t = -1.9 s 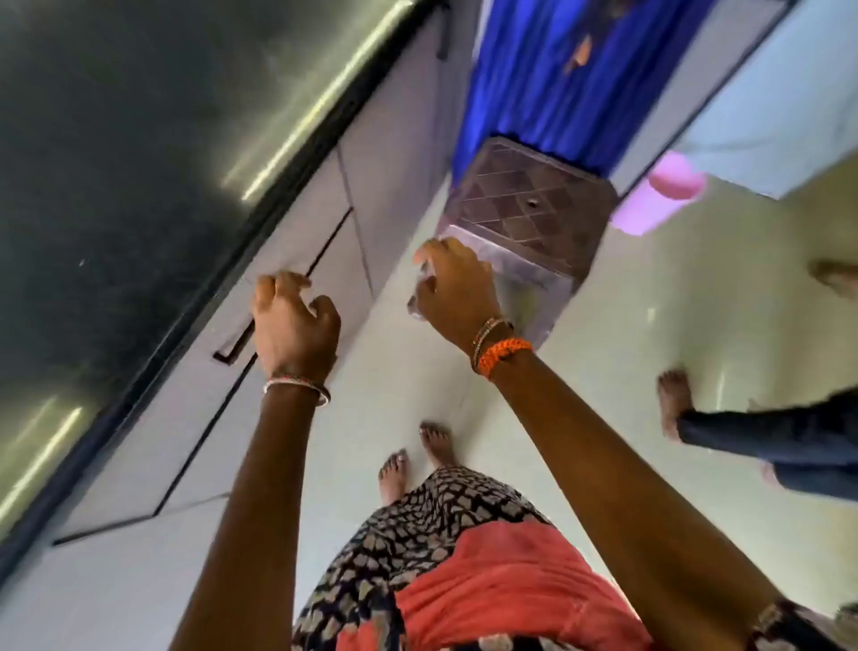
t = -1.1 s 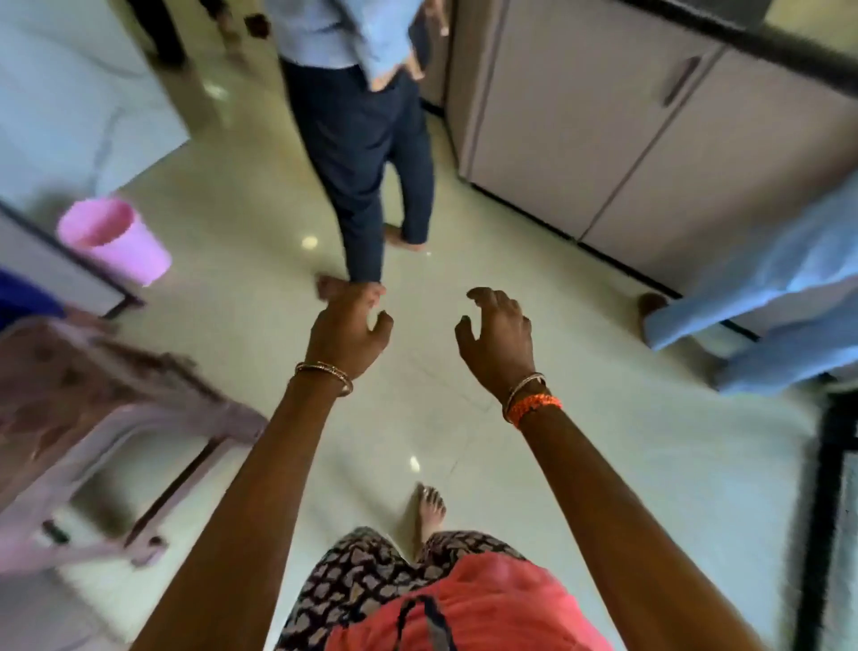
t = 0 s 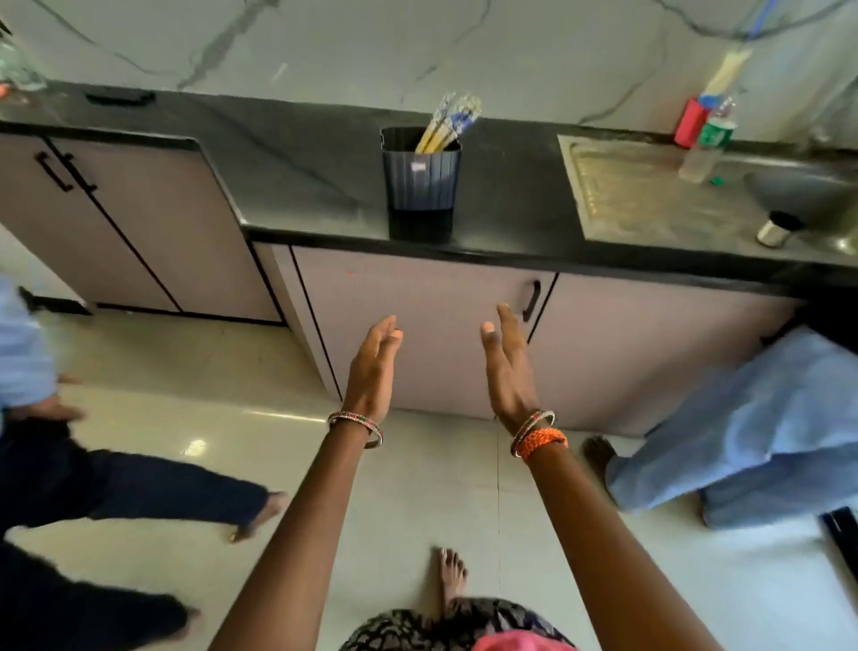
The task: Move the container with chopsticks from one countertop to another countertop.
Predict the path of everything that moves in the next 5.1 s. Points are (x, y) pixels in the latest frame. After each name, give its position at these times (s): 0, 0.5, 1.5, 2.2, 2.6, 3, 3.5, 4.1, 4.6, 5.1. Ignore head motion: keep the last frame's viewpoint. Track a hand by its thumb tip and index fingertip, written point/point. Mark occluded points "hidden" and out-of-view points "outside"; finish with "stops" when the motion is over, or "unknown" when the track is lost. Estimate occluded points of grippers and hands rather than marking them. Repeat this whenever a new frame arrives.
black ribbed container: (421, 170) (421, 170) (347, 172) outside outside hidden hidden hidden hidden hidden
bundle of blue-tipped wooden chopsticks: (446, 126) (446, 126) (355, 126) outside hidden hidden hidden hidden hidden hidden
left hand: (396, 333)/(394, 314) (355, 176)/(358, 170) (301, 162)/(315, 148) outside unknown
right hand: (487, 327)/(500, 303) (482, 155)/(476, 164) (376, 138)/(361, 150) (67, 615)/outside unknown

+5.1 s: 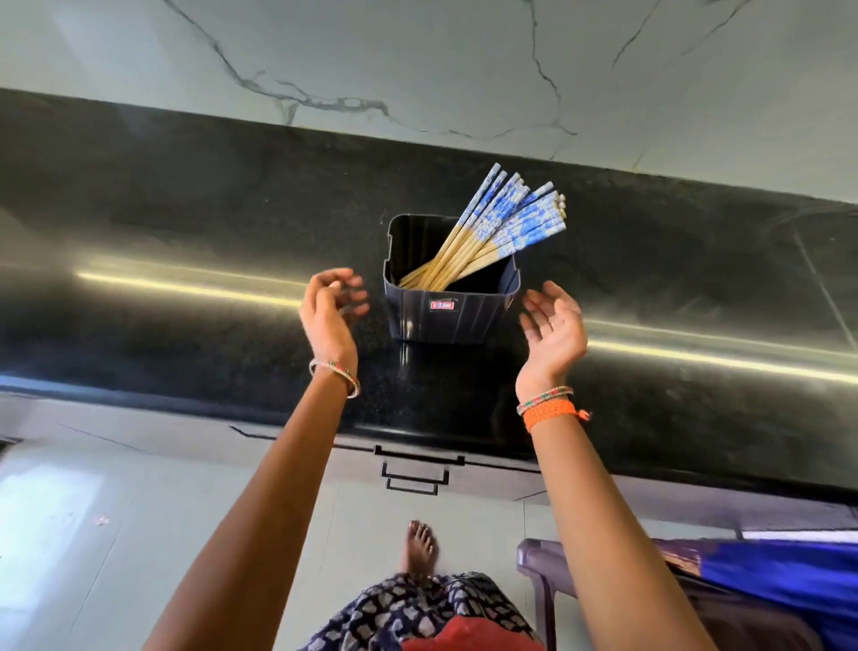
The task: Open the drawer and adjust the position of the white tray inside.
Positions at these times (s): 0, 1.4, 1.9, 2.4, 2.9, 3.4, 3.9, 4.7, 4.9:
top kitchen drawer: (418, 455) (417, 433) (415, 467) (410, 514) (410, 504) (416, 520) stops
white slotted tray: hidden hidden hidden outside outside (368, 577) (372, 495) outside outside
left hand: (336, 291)/(353, 277) (392, 519)/(388, 511) (365, 640)/(390, 615) outside outside (338, 550)/(355, 528) (309, 540)/(342, 506) outside outside
right hand: (552, 303)/(538, 284) (427, 523)/(424, 516) outside/(407, 635) outside outside (462, 564)/(444, 538) (444, 529)/(422, 517) outside outside

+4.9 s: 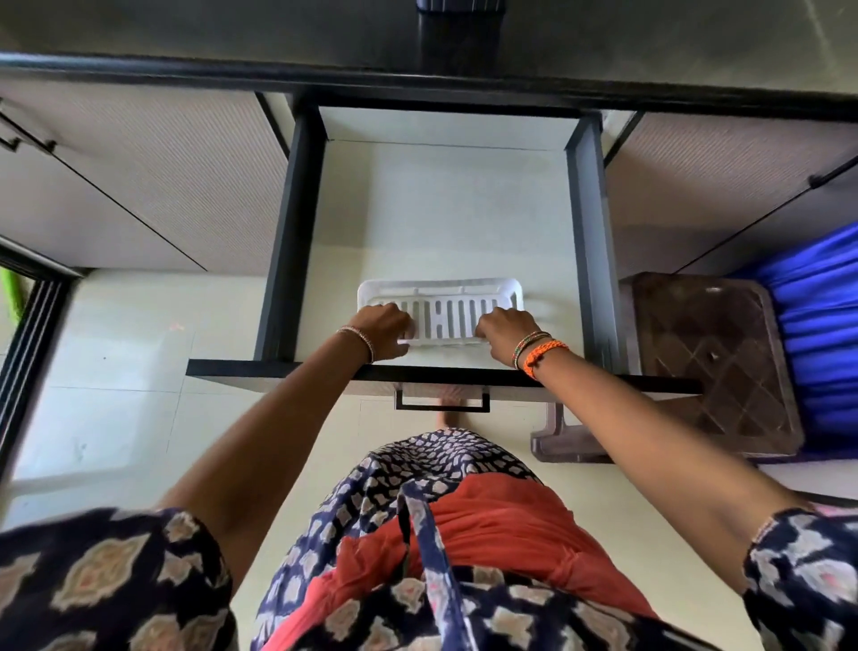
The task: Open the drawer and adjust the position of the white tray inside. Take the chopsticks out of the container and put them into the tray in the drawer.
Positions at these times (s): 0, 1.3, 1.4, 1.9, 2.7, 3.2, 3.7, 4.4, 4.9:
black ribbed container: (460, 7) outside outside outside outside stops
few blue-tipped wooden chopsticks: hidden hidden hidden hidden outside (483, 153) (429, 324) (428, 341) (435, 345)
left hand: (404, 341)/(408, 335) outside outside outside outside (417, 139)/(427, 149) (362, 283)/(371, 273) (366, 310)/(358, 314) outside
right hand: (505, 332)/(488, 335) outside outside outside outside (563, 131)/(550, 128) (457, 313)/(440, 317) (446, 316)/(436, 321) outside

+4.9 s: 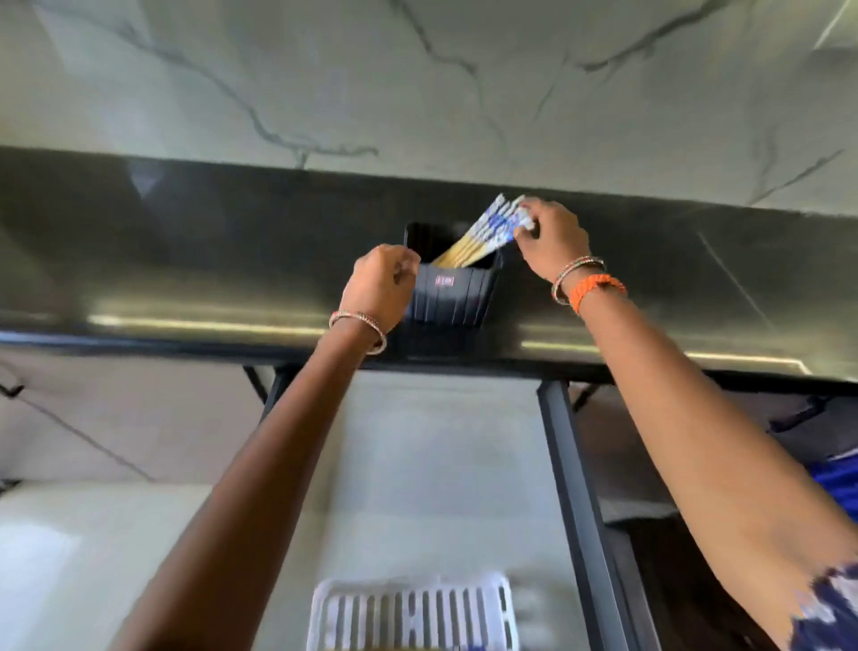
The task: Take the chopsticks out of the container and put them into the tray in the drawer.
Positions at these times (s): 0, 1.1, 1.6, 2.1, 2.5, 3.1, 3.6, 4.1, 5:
white slotted tray: (413, 617) (413, 617) (413, 617) (412, 625) (444, 599) stops
few blue-tipped wooden chopsticks: hidden (455, 235) (402, 571) (405, 632) (401, 638) hidden hidden hidden hidden
few blue-tipped wooden chopsticks: hidden hidden hidden hidden hidden hidden (467, 244) (466, 233) (398, 557)
left hand: (407, 270)/(414, 266) (438, 263)/(429, 217) (395, 572)/(388, 576) (323, 608)/(319, 591) (318, 576)/(321, 561) (418, 260)/(422, 236) (423, 260)/(424, 264) (422, 259)/(423, 254) (366, 529)/(371, 534)
right hand: (522, 230)/(520, 206) (566, 233)/(558, 224) (423, 587)/(402, 563) (446, 625)/(408, 618) (417, 599)/(410, 599) (505, 204)/(518, 191) (492, 223)/(484, 221) (501, 188)/(496, 194) (445, 563)/(425, 567)

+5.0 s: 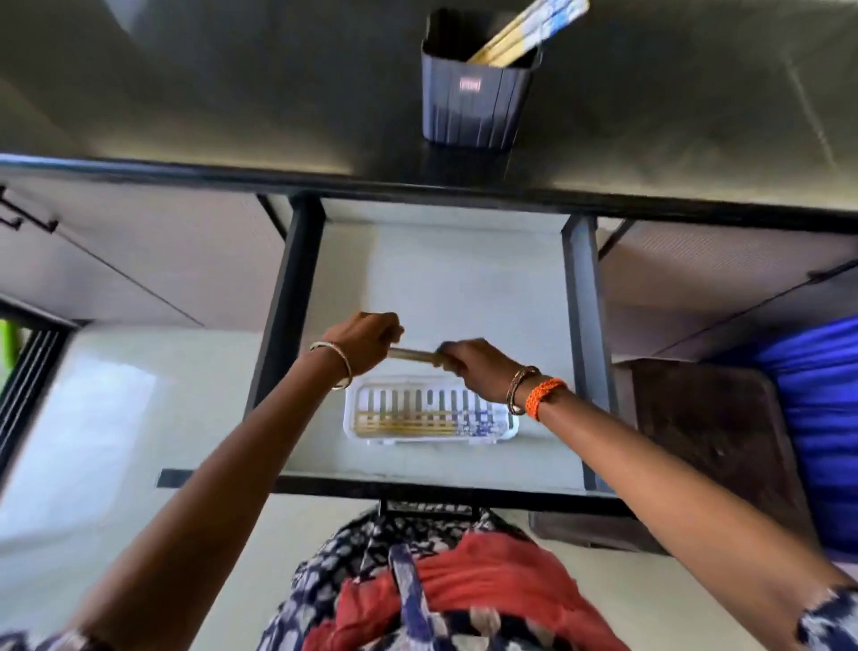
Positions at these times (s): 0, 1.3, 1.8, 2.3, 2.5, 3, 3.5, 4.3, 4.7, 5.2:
few blue-tipped wooden chopsticks: (418, 356) (424, 403) hidden hidden hidden hidden hidden hidden hidden hidden
few blue-tipped wooden chopsticks: hidden hidden hidden (518, 7) (510, 20) outside (470, 171) (412, 384) (418, 390) hidden
left hand: (390, 331)/(394, 337) (348, 392)/(346, 393) (346, 319)/(347, 309) (460, 37)/(464, 5) (450, 64)/(455, 46) (462, 9)/outside (443, 188)/(431, 201) (348, 388)/(354, 376) (348, 387)/(354, 388) (379, 263)/(382, 238)
right hand: (460, 362)/(442, 366) (458, 395)/(437, 395) (453, 295)/(431, 293) outside outside outside (511, 172)/(501, 156) (401, 398)/(426, 402) (454, 383)/(441, 378) (452, 221)/(447, 209)

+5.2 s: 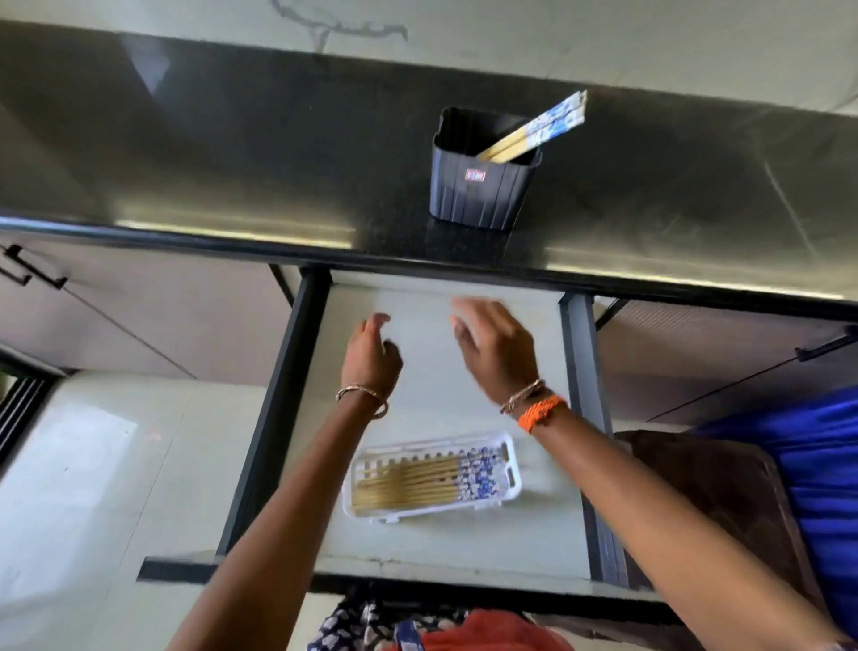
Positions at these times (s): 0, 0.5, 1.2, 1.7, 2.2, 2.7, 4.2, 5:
white slotted tray: (432, 477) (432, 477) (432, 477) (432, 477) (432, 477) (426, 471) (423, 471) (434, 441)
few blue-tipped wooden chopsticks: hidden (511, 139) (528, 119) (505, 133) (413, 441) (410, 462) (403, 459) hidden
bundle of blue-tipped wooden chopsticks: (534, 132) (534, 132) (534, 132) (534, 132) (534, 132) (534, 132) (534, 132) (512, 151)
left hand: (383, 346)/(386, 321) (445, 160)/(452, 142) (448, 173)/(451, 151) (470, 139)/(471, 118) (382, 432)/(389, 441) (352, 474)/(348, 491) (348, 471)/(345, 479) (460, 168)/(456, 141)
right hand: (457, 315)/(452, 303) (564, 98)/(569, 98) (591, 63)/(591, 64) (607, 128)/(602, 114) (439, 449)/(418, 434) (434, 469)/(440, 472) (433, 457)/(415, 460) (565, 95)/(570, 99)

